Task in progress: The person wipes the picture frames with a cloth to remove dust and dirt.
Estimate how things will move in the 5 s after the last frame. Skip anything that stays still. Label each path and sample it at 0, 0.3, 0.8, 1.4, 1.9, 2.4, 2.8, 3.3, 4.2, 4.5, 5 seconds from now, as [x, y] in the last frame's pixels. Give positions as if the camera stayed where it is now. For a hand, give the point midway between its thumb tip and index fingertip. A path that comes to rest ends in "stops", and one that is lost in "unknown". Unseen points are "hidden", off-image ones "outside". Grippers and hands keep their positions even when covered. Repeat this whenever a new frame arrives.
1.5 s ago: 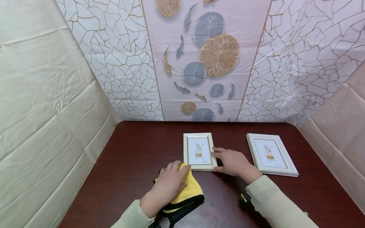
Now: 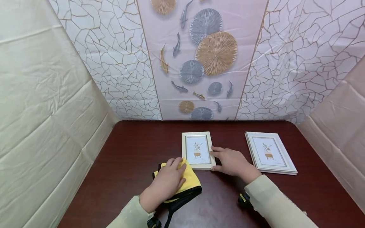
yellow cloth with black trim: [179, 181] [178, 180] [177, 173] [178, 164] [179, 160] [179, 157] [180, 156] [180, 157] [180, 170] [181, 173] [180, 178]
left hand: [190, 171] [189, 167] [189, 160] [189, 151] [189, 147] [189, 143] [189, 142] [189, 143] [189, 153] [189, 156] [189, 160]

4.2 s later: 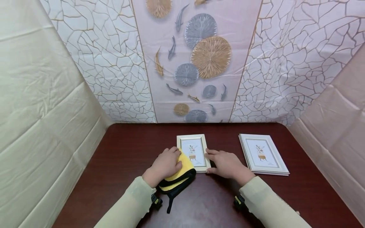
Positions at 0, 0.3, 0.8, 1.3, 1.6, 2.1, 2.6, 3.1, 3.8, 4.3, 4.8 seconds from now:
yellow cloth with black trim: [176, 172] [176, 175] [175, 181] [176, 186] [176, 190] [177, 191] [183, 192] [192, 191] [197, 190] stops
left hand: [184, 156] [184, 158] [184, 163] [185, 169] [185, 171] [187, 172] [194, 174] [204, 174] [208, 174] [209, 173] [210, 177]

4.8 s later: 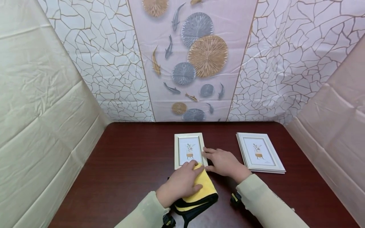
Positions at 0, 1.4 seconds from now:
yellow cloth with black trim: [195, 189] [194, 199]
left hand: [207, 175] [200, 187]

